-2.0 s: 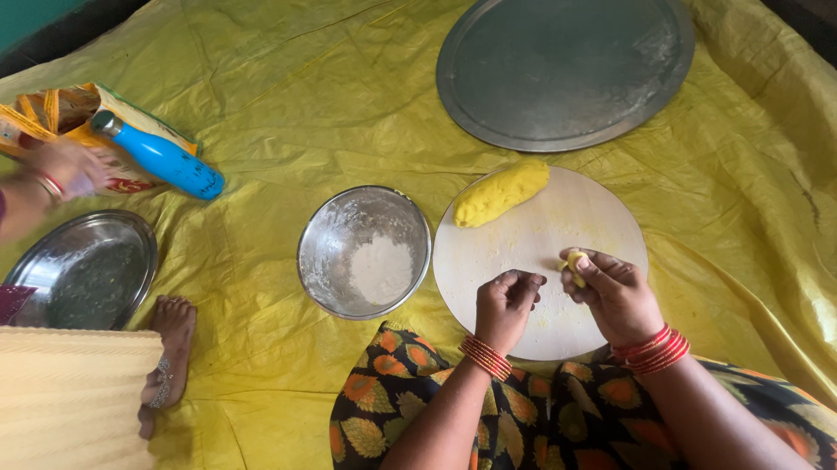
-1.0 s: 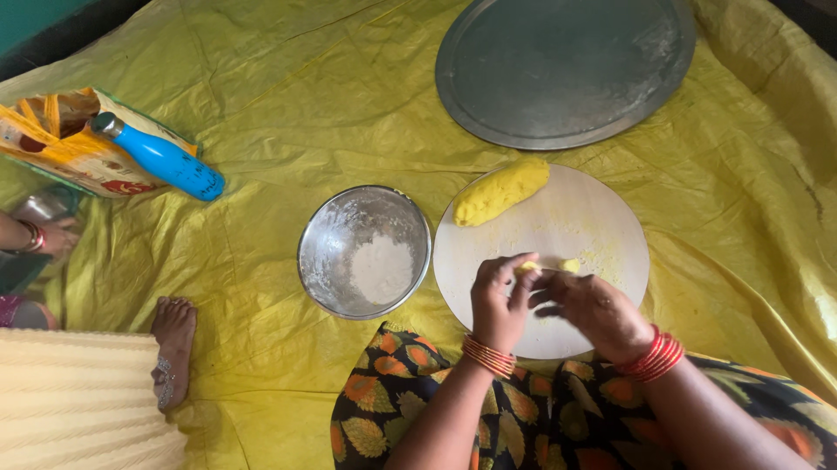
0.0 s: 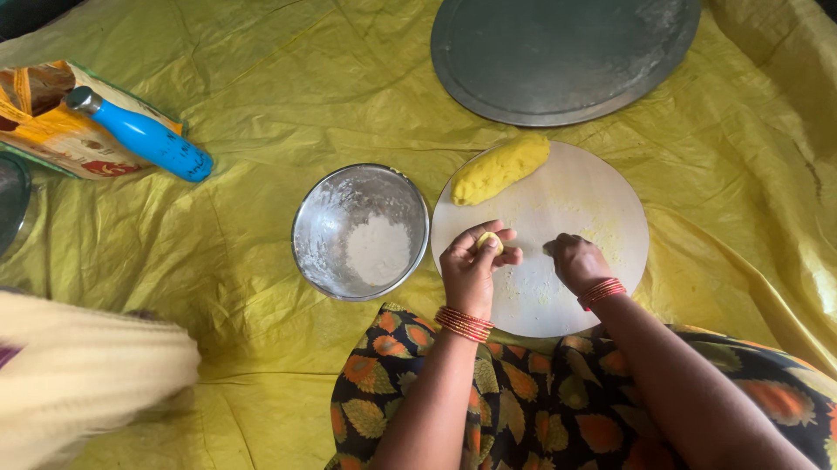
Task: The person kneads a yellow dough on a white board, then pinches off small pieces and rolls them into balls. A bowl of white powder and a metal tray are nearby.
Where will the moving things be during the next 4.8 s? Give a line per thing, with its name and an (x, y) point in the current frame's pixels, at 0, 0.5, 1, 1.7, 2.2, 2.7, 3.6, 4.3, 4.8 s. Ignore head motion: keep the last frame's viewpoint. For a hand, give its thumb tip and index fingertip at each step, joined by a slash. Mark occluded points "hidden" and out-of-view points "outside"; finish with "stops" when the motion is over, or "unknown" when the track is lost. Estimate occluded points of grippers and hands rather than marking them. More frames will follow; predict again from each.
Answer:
small yellow dough piece: (587, 237) (587, 229) (587, 218) (623, 233) (568, 256) (552, 264) (539, 265) (606, 236) (650, 207)
small yellow dough piece: (488, 242) (497, 238) (488, 249) hidden hidden hidden hidden hidden (537, 268)
left hand: (494, 239)/(500, 225) (489, 229)/(513, 215) (506, 243)/(507, 237) (555, 287)/(532, 263) (550, 249)/(556, 240) (546, 256)/(555, 251) (537, 251)/(556, 260) (559, 264)/(562, 267) (513, 215)/(484, 168)
right hand: (556, 253)/(550, 250) (544, 246)/(537, 235) (585, 218)/(572, 201) (633, 234)/(613, 216) (574, 254)/(566, 243) (558, 269)/(548, 243) (541, 285)/(538, 248) (594, 238)/(586, 235) (670, 188)/(637, 203)

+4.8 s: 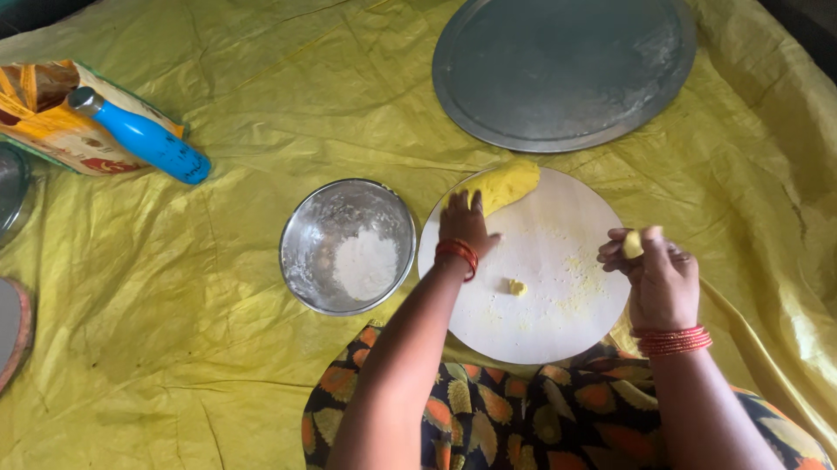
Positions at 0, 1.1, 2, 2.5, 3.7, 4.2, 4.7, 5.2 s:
large yellow dough log: (494, 191) (469, 210) (456, 236) stops
small yellow dough piece: (633, 244) (616, 246) (623, 243) (571, 275) (524, 301) (554, 284) (537, 287) (555, 282)
left hand: (502, 238)/(476, 189) (484, 224)/(445, 200) (476, 256)/(467, 212) (548, 295)/(529, 293) (518, 296)/(533, 300) (509, 283)/(533, 286) (523, 295)/(522, 262) (541, 309)/(530, 272)
right hand: (653, 228)/(621, 239) (629, 228)/(604, 241) (641, 235)/(611, 233) (561, 282)/(559, 268) (519, 322)/(514, 278) (547, 293)/(540, 273) (559, 278)/(530, 274) (551, 288)/(541, 286)

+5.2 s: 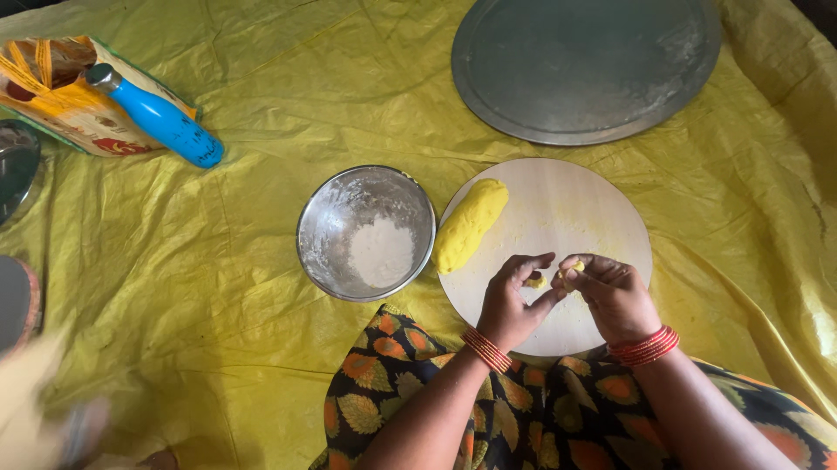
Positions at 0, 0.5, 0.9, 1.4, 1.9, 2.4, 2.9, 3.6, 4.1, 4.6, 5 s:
small yellow dough piece: (575, 268) (549, 279) (542, 281) (549, 286) (546, 279) (596, 263) (559, 274) (562, 270) (559, 279) (588, 256) (589, 266)
left hand: (563, 293)/(552, 256) (557, 298)/(559, 248) (548, 285)/(546, 278) (543, 274)/(551, 290) (531, 263)/(561, 282) (567, 293)/(555, 251) (561, 292)/(557, 256) (550, 290)/(555, 263) (547, 295)/(556, 250) (557, 277)/(535, 231) (477, 245)/(482, 223)
right hand: (571, 273)/(561, 271) (580, 280)/(558, 239) (569, 288)/(548, 250) (551, 302)/(541, 271) (546, 293)/(539, 264) (598, 255)/(580, 251) (579, 265)/(552, 266) (563, 280)/(545, 268) (561, 285)/(552, 271) (588, 261)/(577, 250) (508, 343)/(508, 290)

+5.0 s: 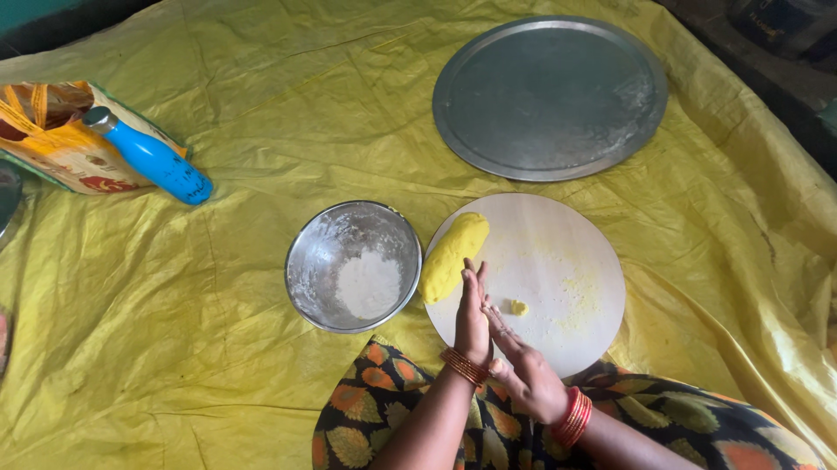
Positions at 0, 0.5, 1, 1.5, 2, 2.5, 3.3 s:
small yellow dough piece: (565, 290) (567, 301) (569, 312) (527, 295) (512, 279) (496, 282) (495, 286)
small yellow dough piece: (518, 308) (518, 308) (518, 308) (518, 308) (518, 308) (518, 314) (551, 297)
left hand: (463, 273)/(466, 255) (559, 310)/(535, 267) (572, 328)/(576, 301) (523, 296)/(526, 284) (497, 282)/(505, 271) (495, 283)/(491, 269) (495, 284)/(494, 274)
right hand: (497, 365)/(493, 315) (576, 298)/(529, 283) (611, 269)/(572, 245) (562, 280)/(544, 270) (540, 294)/(534, 282) (519, 319)/(513, 312) (548, 296)/(549, 296)

